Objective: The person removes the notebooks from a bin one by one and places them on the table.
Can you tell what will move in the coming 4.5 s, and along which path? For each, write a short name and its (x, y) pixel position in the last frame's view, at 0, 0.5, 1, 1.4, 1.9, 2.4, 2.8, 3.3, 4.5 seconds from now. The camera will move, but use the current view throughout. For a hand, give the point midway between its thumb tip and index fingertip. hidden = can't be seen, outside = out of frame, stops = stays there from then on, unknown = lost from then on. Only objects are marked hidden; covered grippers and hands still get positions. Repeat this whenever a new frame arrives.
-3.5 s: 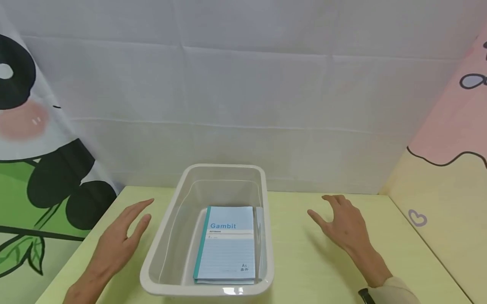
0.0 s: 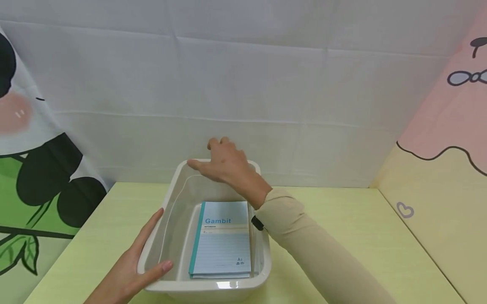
light blue Gambit notebook: (221, 237) (221, 237) (221, 237) (221, 237) (221, 237) (219, 239) (220, 240) (219, 239) (218, 209)
right hand: (195, 155) (189, 164) (190, 173) (192, 195) (197, 209) (196, 214) (198, 216) (197, 211) (198, 175)

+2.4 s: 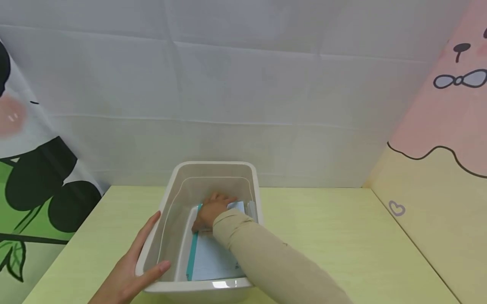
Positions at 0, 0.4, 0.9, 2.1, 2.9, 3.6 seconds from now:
light blue Gambit notebook: (218, 240) (218, 241) (218, 240) (217, 210) (250, 183) (302, 198)
right hand: (194, 216) (196, 218) (195, 213) (196, 177) (233, 146) (273, 160)

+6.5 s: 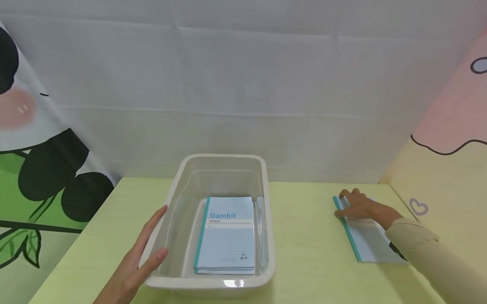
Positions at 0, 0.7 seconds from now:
right hand: (331, 203) (309, 164)

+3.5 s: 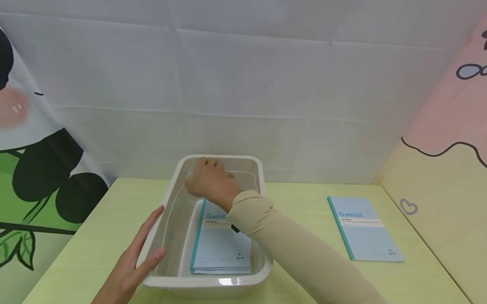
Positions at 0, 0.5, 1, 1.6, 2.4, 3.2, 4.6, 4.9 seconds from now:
light blue Gambit notebook: (222, 233) (222, 233) (222, 233) (224, 234) (224, 233) (222, 218) (271, 193) (293, 204)
right hand: (191, 169) (196, 181) (202, 199) (197, 210) (194, 203) (196, 186) (253, 153) (265, 161)

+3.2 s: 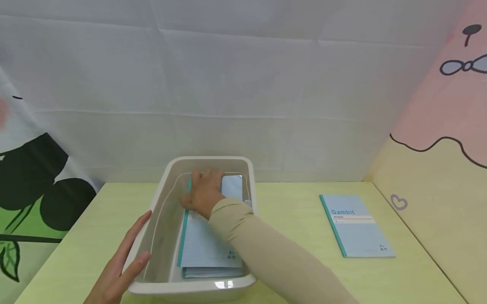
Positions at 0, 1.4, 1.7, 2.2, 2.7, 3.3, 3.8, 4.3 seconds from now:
light blue Gambit notebook: (212, 220) (261, 193) (283, 203) (300, 222) (298, 227) stops
right hand: (186, 188) (243, 153) (255, 161) (265, 188) (262, 198) (264, 187) (260, 168) (241, 155)

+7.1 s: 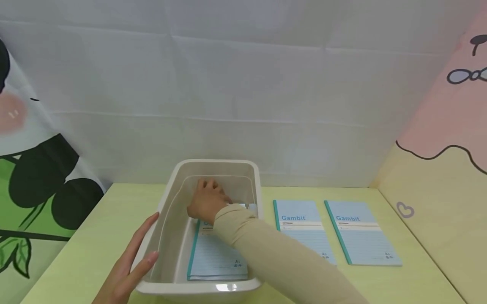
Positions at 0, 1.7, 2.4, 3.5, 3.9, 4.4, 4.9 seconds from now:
light blue Gambit notebook: (219, 239) (219, 237) hidden (233, 195) (252, 200) (286, 208) (313, 230)
right hand: (190, 194) (189, 208) unknown

